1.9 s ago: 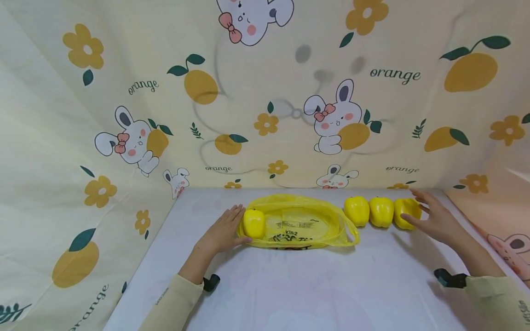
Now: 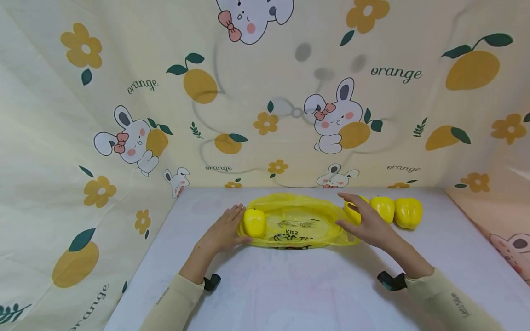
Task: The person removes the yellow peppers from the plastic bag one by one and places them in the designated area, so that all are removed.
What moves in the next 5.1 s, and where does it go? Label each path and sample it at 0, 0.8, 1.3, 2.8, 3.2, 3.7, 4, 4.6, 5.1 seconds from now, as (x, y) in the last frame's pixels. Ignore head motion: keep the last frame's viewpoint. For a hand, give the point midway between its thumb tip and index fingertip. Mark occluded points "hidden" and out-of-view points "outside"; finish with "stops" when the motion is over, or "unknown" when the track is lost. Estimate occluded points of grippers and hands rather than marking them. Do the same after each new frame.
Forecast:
yellow bell pepper: (254, 222) (254, 222) (254, 222) (254, 222) (255, 222) (255, 222) (258, 222) (267, 220) (278, 215)
right hand: (341, 208) (312, 216) (297, 220) (267, 223) (265, 223) (265, 223) (267, 223) (275, 220) (288, 215)

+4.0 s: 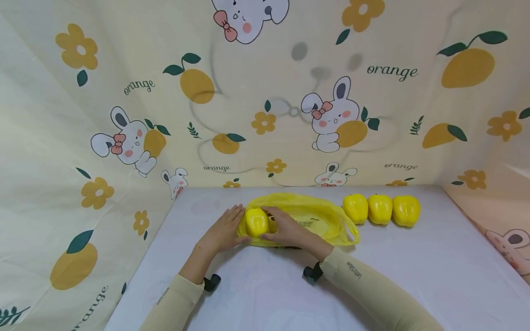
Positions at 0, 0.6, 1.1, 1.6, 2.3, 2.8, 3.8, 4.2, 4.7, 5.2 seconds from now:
yellow bell pepper: (257, 222) (265, 219) (277, 215) (291, 211) (312, 205) (327, 203) (365, 199) (377, 198) (392, 196) (406, 196)
right hand: (266, 222) (274, 219) (287, 215) (301, 211) (321, 207) (336, 205) (374, 203) (387, 200) (402, 199) (416, 197)

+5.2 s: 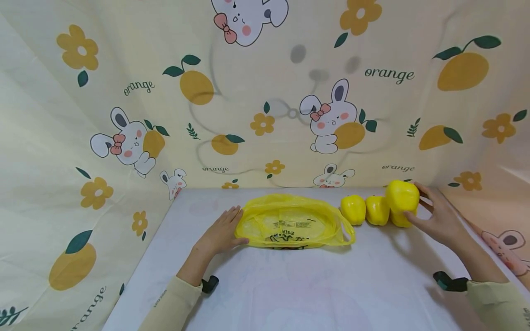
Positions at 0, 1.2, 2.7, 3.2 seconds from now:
yellow bell pepper: (403, 197) (432, 199) (431, 212) (431, 213)
right hand: (412, 198) (439, 198) (440, 211) (441, 212)

